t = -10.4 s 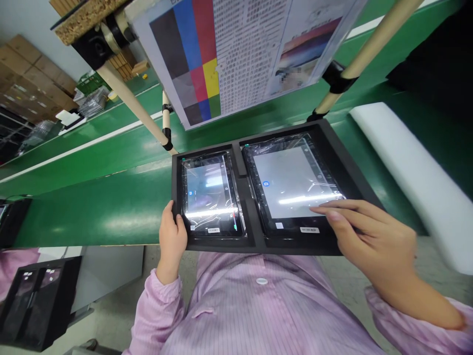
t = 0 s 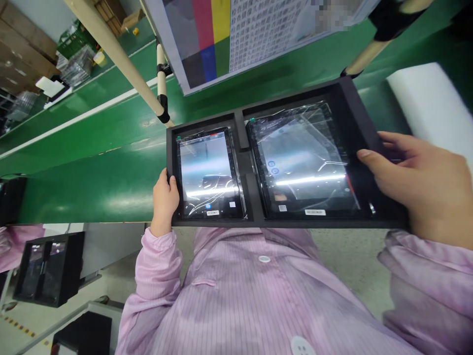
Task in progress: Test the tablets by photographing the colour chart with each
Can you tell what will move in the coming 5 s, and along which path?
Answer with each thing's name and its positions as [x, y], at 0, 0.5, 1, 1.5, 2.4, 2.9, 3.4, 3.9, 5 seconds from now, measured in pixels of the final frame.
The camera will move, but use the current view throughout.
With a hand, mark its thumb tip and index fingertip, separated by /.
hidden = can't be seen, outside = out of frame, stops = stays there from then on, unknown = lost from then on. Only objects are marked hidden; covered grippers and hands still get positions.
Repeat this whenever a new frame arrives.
black foam tray: [265, 168] [262, 169] [258, 233] stops
black tablet in protective film: [208, 174] [209, 173] [208, 174] [208, 174] [202, 171] [199, 180] [253, 151] [265, 146] [265, 145]
black tablet in protective film: [302, 163] [301, 164] [290, 216] stops
left hand: [171, 177]/[169, 168] [179, 183]/[181, 171] [183, 221]/[187, 210] [182, 187]/[186, 181] [167, 111]/[169, 119] [184, 230]/[167, 190] [232, 205]/[176, 183] [238, 197]/[183, 180] [241, 197]/[185, 178]

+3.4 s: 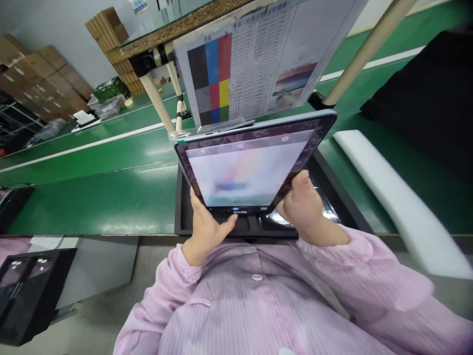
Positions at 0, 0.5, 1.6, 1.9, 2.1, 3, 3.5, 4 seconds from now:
black tablet in protective film: [248, 170] [256, 166] [256, 164] [255, 162] [255, 148] [248, 145] [247, 146] [230, 166]
left hand: [233, 214]/[190, 190] [237, 209]/[195, 188] [240, 209]/[197, 187] [240, 209]/[195, 184] [240, 201]/[195, 173] [239, 195]/[193, 171] [243, 196]/[194, 172] [185, 190]/[182, 173]
right hand: [302, 170]/[276, 187] [304, 168]/[273, 175] [298, 169]/[268, 173] [298, 167]/[269, 172] [313, 149]/[272, 156] [310, 139]/[270, 136] [306, 140]/[268, 139] [302, 151]/[257, 147]

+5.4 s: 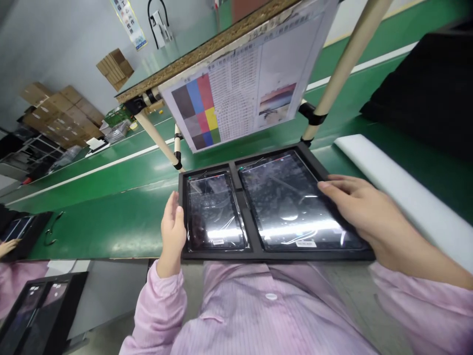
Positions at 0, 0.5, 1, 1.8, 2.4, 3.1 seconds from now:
black tablet in protective film: [291, 201] [256, 203] [221, 205] [226, 202] stops
left hand: [182, 205]/[179, 193] [231, 231]/[223, 207] [237, 223]/[195, 204] [238, 219]/[197, 197] stops

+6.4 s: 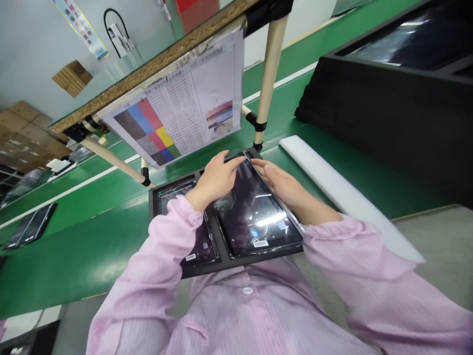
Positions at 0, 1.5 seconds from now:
left hand: [233, 170]/[243, 160] [169, 233]/[175, 226]

